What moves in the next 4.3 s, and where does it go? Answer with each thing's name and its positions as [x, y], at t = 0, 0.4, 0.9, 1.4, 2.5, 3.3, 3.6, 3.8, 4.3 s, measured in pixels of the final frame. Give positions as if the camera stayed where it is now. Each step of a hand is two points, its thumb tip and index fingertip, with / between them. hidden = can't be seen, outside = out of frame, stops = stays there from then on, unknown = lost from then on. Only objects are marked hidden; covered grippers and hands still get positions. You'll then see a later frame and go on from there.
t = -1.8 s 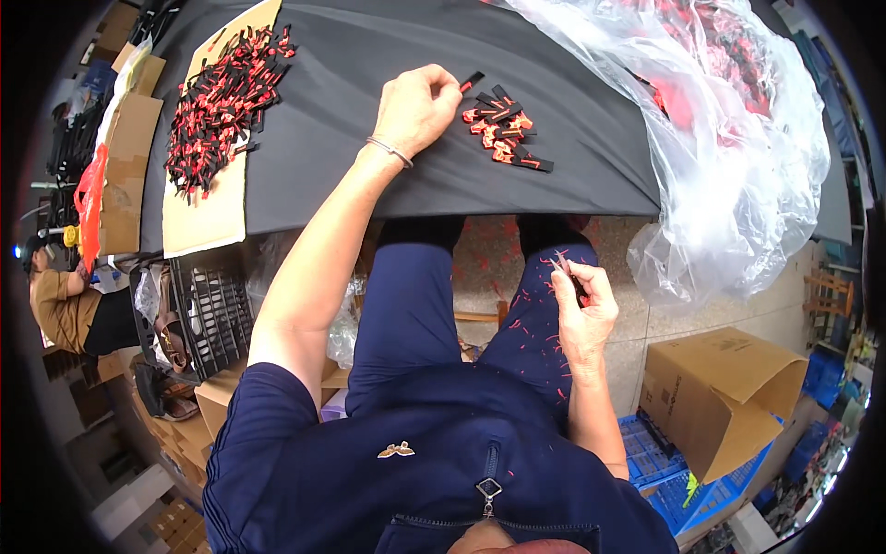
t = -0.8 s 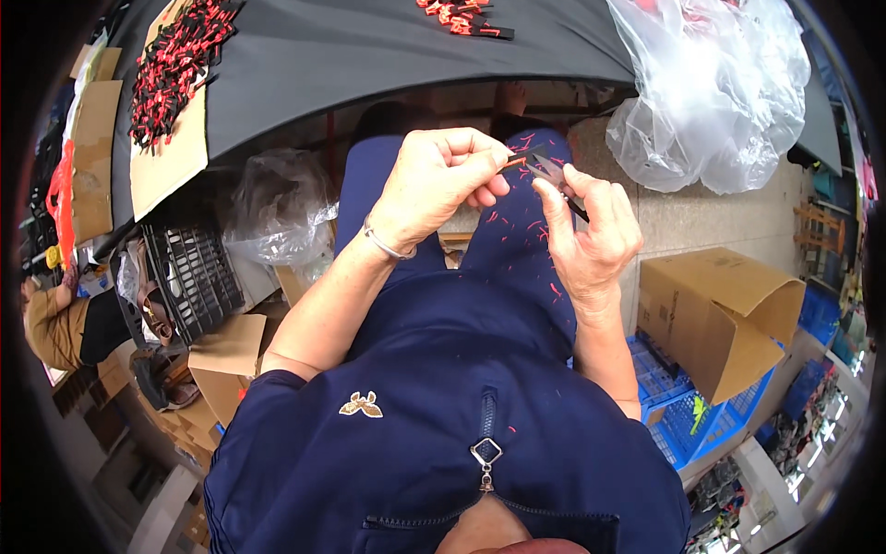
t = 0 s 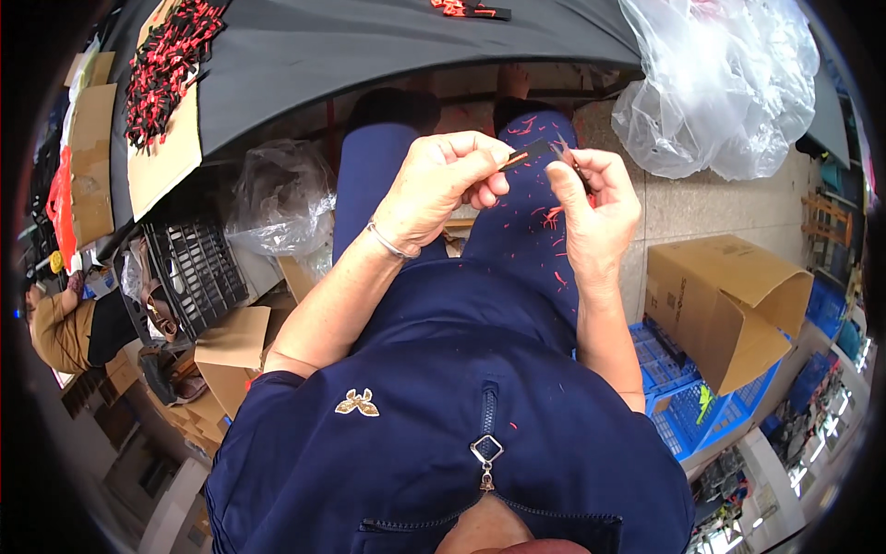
small thread snips: [574, 169] [564, 167] [552, 187] [557, 174] [556, 178] [555, 157] [546, 142] [544, 136] [556, 136]
left hand: [501, 150]/[509, 157] [521, 193]/[518, 165] [501, 162]/[503, 153] [508, 166]/[514, 158] [507, 172]/[513, 161] [201, 46]/[206, 38] outside outside outside
right hand: [546, 168]/[560, 158] [536, 162]/[538, 171] [519, 195]/[533, 190] [539, 174]/[556, 172] [539, 176]/[556, 174] [540, 157]/[548, 152] [528, 142]/[537, 134] [527, 137]/[536, 129] [537, 136]/[548, 127]

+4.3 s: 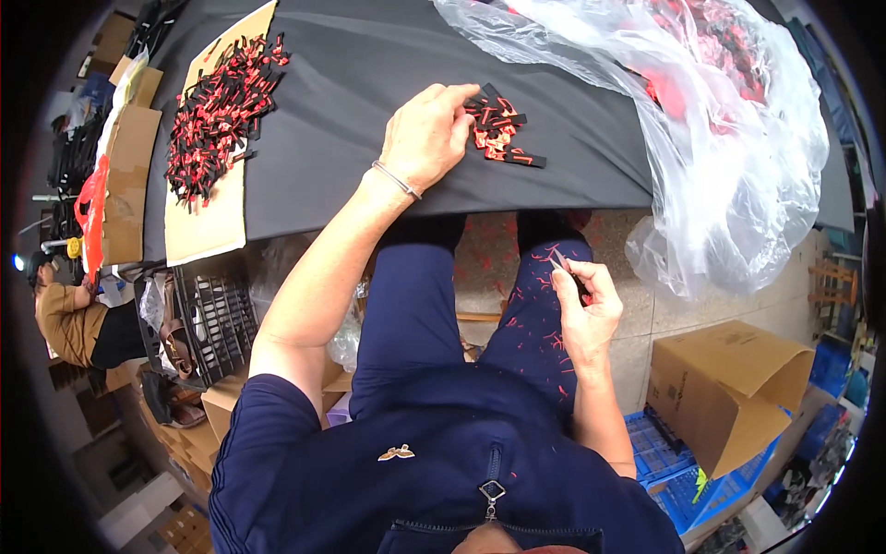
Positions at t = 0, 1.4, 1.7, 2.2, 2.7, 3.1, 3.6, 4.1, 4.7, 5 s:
small thread snips: [572, 276] [590, 301] [585, 303] [588, 305] [544, 349] [575, 302] [568, 328] [572, 327] [593, 294] [554, 286]
black fabric tab with red stitching: hidden [547, 306] [545, 316] [537, 316] [518, 342] [534, 324] [536, 306] [537, 311] [516, 297] [402, 208]
left hand: [465, 115]/[469, 101] [535, 308]/[540, 307] [534, 324]/[541, 311] [526, 329]/[526, 314] [522, 348]/[529, 332] [516, 332]/[524, 323] [517, 321]/[526, 308] [523, 328]/[529, 312] [507, 317]/[510, 305] [379, 223]/[385, 209]
right hand: [555, 275]/[565, 266] [565, 300]/[578, 294] [558, 306]/[560, 313] [564, 312]/[567, 315] [550, 339]/[544, 325] [554, 313]/[547, 319] [551, 329]/[570, 319] [549, 328]/[564, 322] [576, 284]/[581, 282] [537, 287]/[540, 287]

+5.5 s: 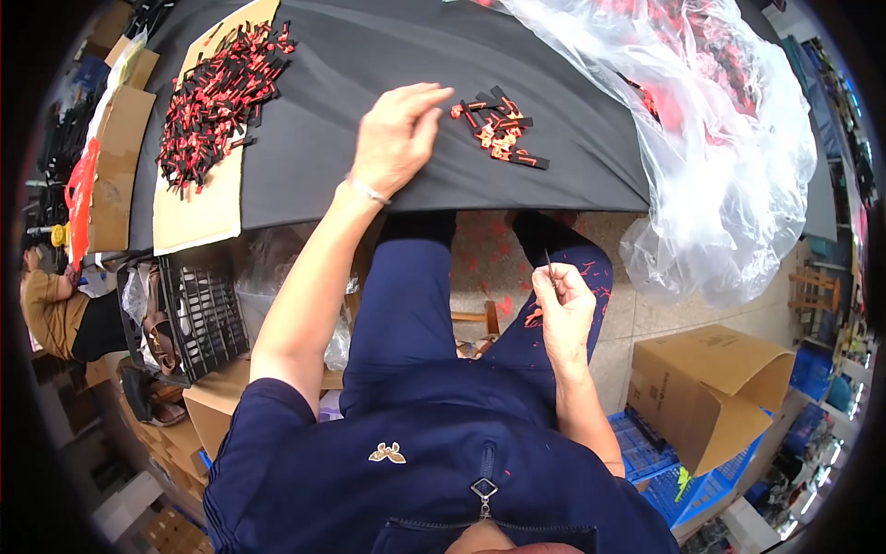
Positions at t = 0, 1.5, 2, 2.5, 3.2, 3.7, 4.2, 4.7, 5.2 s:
small thread snips: [551, 271] [583, 287] [574, 310] [574, 313] [584, 282] [568, 294] [572, 313] [561, 310] [571, 290]
black fabric tab with red stitching: hidden [537, 191] [562, 280] [567, 287] [554, 283] [540, 300] [542, 289] [548, 287] hidden
left hand: [432, 109]/[439, 87] [507, 192]/[509, 197] [538, 281]/[542, 277] [541, 286]/[544, 284] [531, 281]/[536, 284] [525, 302]/[529, 293] [523, 303]/[525, 302] [529, 298]/[531, 297] [281, 125]/[301, 101]
right hand: [536, 274]/[539, 274] [561, 285]/[582, 265] [557, 305]/[576, 302] [555, 309]/[577, 303] [575, 290]/[579, 284] [550, 299]/[560, 285] [554, 310]/[575, 296] [550, 307]/[564, 305] [560, 291]/[570, 283]

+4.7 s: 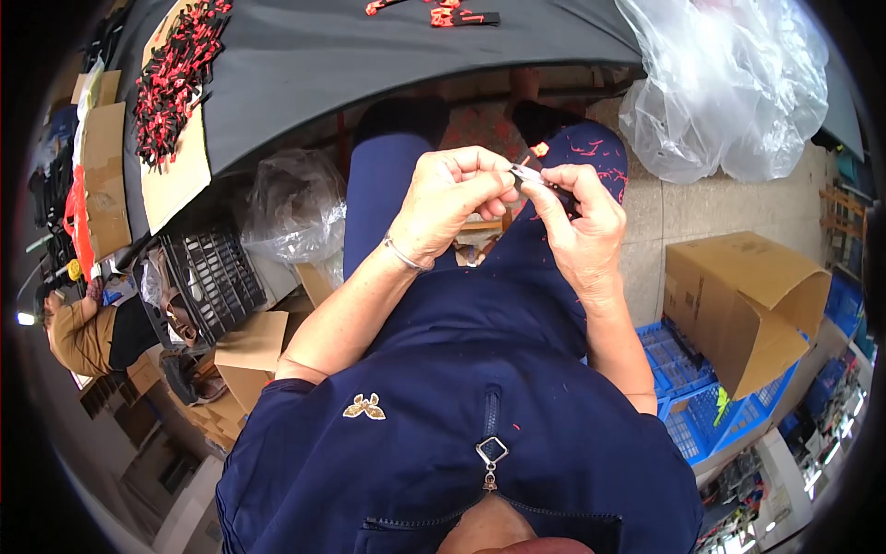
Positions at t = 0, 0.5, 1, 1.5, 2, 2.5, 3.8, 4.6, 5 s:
small thread snips: [548, 187] [561, 166] [551, 159] [552, 139] [548, 171] [547, 174] [554, 163] [606, 193] [555, 180]
black fabric tab with red stitching: [382, 3] [382, 3] [398, 7] [445, 67] [497, 151] [495, 159] [514, 170] [502, 152] [514, 157]
left hand: [505, 175]/[509, 175] [215, 73]/[232, 48] [386, 20]/[385, 8] [435, 92]/[441, 83] [482, 170]/[493, 155] [480, 174]/[493, 163] [515, 187]/[513, 167] [483, 160]/[492, 161] [490, 163]/[502, 161]
right hand: [534, 185]/[552, 181] [546, 168]/[558, 157] [536, 162]/[548, 152] [525, 143]/[550, 122] [530, 174]/[559, 160] [528, 174]/[556, 160] [529, 167]/[530, 170] [572, 179]/[581, 169] [534, 186]/[554, 167]

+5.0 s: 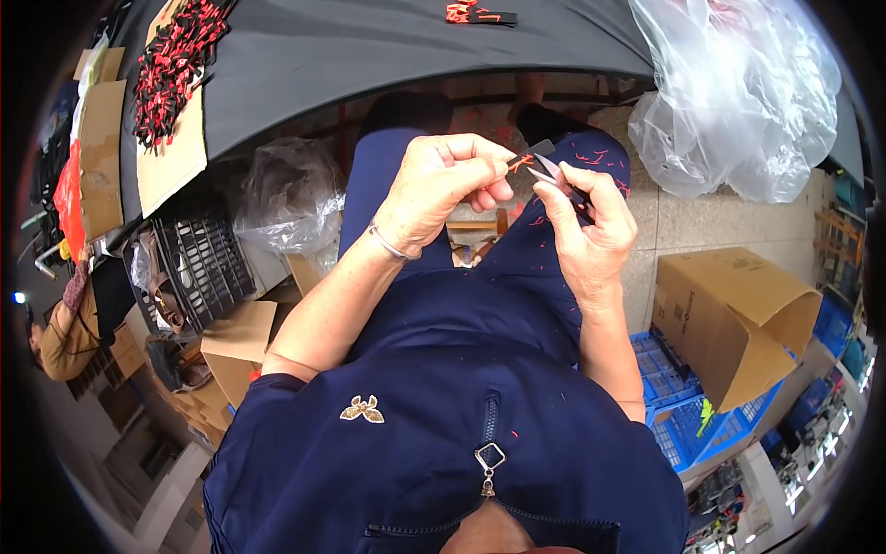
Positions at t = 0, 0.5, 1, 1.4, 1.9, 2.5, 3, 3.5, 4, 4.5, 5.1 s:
small thread snips: [563, 184] [563, 192] [565, 189] [566, 193] [567, 192] [586, 189] [571, 192] [554, 204] [560, 196] [576, 166] [570, 163]
black fabric tab with red stitching: [525, 158] [524, 172] [524, 174] [535, 167] [540, 166] [532, 178] [513, 186] [510, 194] [519, 185] hidden hidden
left hand: [499, 162]/[511, 161] [498, 168]/[514, 171] [504, 173]/[517, 177] [513, 165]/[523, 172] [518, 170]/[528, 175] [509, 179]/[519, 181] [486, 183]/[503, 187] [493, 186]/[508, 194] [500, 176]/[513, 187] [221, 51]/[245, 30] outside
right hand: [541, 189]/[563, 172] [540, 194]/[562, 184] [546, 190]/[561, 183] [545, 195]/[569, 181] [546, 193]/[568, 182] [555, 188]/[576, 175] [549, 198]/[561, 179] [543, 210]/[560, 197] [544, 200]/[560, 192] [559, 166]/[566, 157] [554, 160]/[561, 149]

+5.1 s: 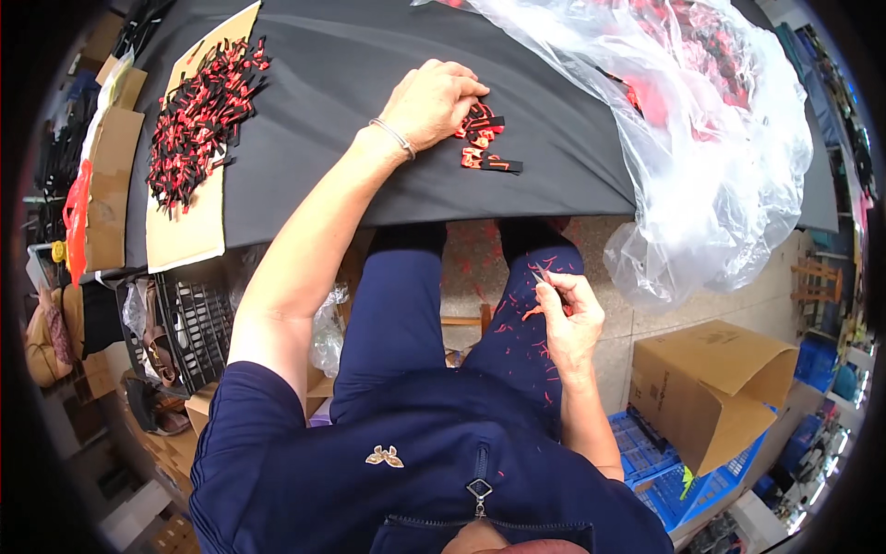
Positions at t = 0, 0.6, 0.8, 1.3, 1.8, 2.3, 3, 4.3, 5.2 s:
small thread snips: [552, 289] [564, 274] [558, 282] [550, 307] [554, 316] [557, 291] [569, 303] [550, 289] [530, 278]
black fabric tab with red stitching: [475, 100] [495, 120] [526, 226] [531, 277] [529, 287] [526, 302] [524, 296] [521, 312] hidden
left hand: [468, 95]/[478, 87] [472, 139]/[474, 140] [501, 235]/[505, 229] [504, 285]/[510, 279] [502, 293]/[507, 290] [509, 312]/[515, 300] [504, 311]/[507, 308] [501, 319]/[515, 312] [239, 149]/[262, 125]
right hand: [539, 286]/[546, 277] [550, 277]/[560, 267] [535, 277]/[555, 265] [534, 302]/[555, 299] [537, 310]/[552, 305] [533, 295]/[536, 283] [549, 293]/[545, 297] [530, 297]/[532, 284] [512, 283]/[518, 267]

